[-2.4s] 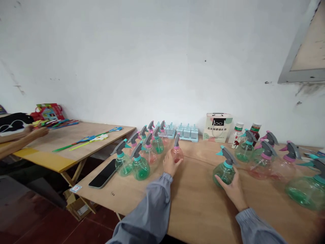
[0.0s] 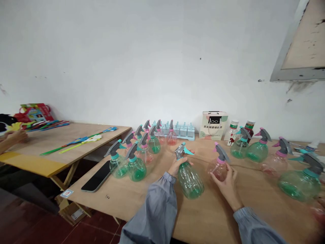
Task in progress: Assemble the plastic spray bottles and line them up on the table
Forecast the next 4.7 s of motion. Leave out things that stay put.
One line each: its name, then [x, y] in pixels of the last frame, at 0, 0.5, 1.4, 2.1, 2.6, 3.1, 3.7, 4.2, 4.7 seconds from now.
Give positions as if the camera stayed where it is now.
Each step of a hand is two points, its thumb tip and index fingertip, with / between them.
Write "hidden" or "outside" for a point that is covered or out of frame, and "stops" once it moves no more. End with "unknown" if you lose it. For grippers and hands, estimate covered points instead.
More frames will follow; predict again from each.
green spray bottle: [189, 176] [191, 178] [191, 177] [179, 162] [171, 158] [169, 155] [168, 141] stops
pink spray bottle: [219, 167] [219, 168] [219, 168] [220, 167] [220, 167] [220, 168] [220, 168] [220, 167] [212, 168]
left hand: [188, 157]/[189, 151] [189, 162]/[191, 157] [191, 161]/[191, 156] [184, 155]/[182, 148] [176, 151]/[172, 146] [174, 159]/[167, 152] [172, 144]/[164, 138] [170, 147]/[164, 139] [172, 147]/[164, 140]

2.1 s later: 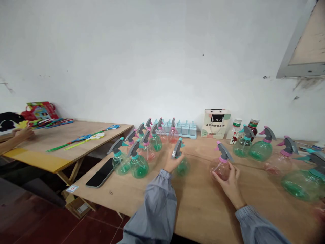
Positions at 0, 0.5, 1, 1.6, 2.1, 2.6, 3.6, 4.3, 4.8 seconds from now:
green spray bottle: [181, 161] [173, 156] [170, 153] [170, 139] [169, 139] [169, 140] stops
pink spray bottle: [222, 166] [222, 166] [222, 167] [222, 167] [222, 166] [214, 167] [197, 169] [194, 168] [194, 170]
green spray bottle: [243, 144] [243, 144] [243, 144] [243, 144] [243, 144] [243, 144] [244, 144] [231, 152] [223, 165]
left hand: [186, 153]/[183, 146] [178, 149]/[174, 145] [175, 157]/[169, 150] [173, 143]/[166, 136] [172, 145]/[165, 137] [173, 145]/[165, 138] [202, 168]/[196, 151] [198, 168]/[196, 152] [199, 168]/[197, 155]

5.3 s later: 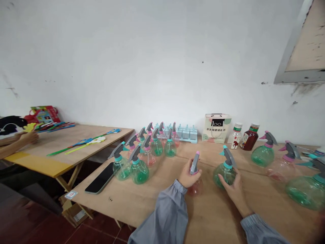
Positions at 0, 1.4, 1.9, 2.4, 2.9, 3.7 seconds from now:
pink spray bottle: [194, 178] [193, 182] [193, 179] [193, 179] [194, 179] [167, 159]
left hand: [201, 172]/[199, 161] [192, 161]/[197, 158] [190, 160]/[192, 158] unknown

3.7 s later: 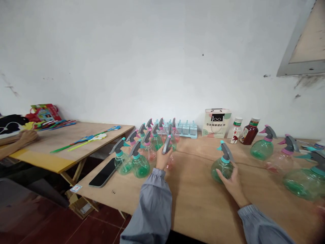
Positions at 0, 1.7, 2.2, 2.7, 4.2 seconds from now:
green spray bottle: [223, 167] [198, 170] [196, 171] [195, 172] [197, 179]
pink spray bottle: hidden outside [256, 177] [222, 163] [223, 165]
left hand: [175, 147]/[170, 151] [201, 160]/[196, 148] unknown

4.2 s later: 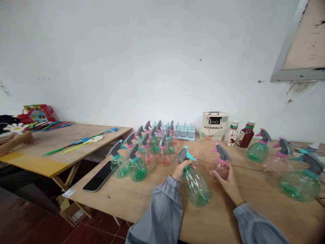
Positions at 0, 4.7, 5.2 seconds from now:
green spray bottle: [194, 182] [156, 167] [156, 167]
pink spray bottle: [221, 167] [201, 172] [195, 172]
green spray bottle: [301, 182] [301, 182] [254, 174]
left hand: [193, 160]/[193, 158] [207, 168]/[195, 148] [200, 170]/[194, 152]
right hand: [214, 171]/[224, 160] [221, 177]/[233, 161] unknown

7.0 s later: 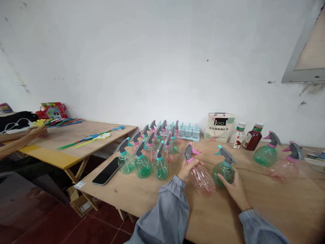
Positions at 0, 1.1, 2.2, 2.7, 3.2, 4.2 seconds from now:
pink spray bottle: [200, 176] [198, 177] [199, 175] [191, 164] [190, 163] [187, 136]
left hand: [199, 159]/[199, 153] [197, 163]/[197, 160] [198, 163]/[197, 158] [197, 159]/[193, 148] [194, 157]/[185, 144] [191, 140]/[184, 133]

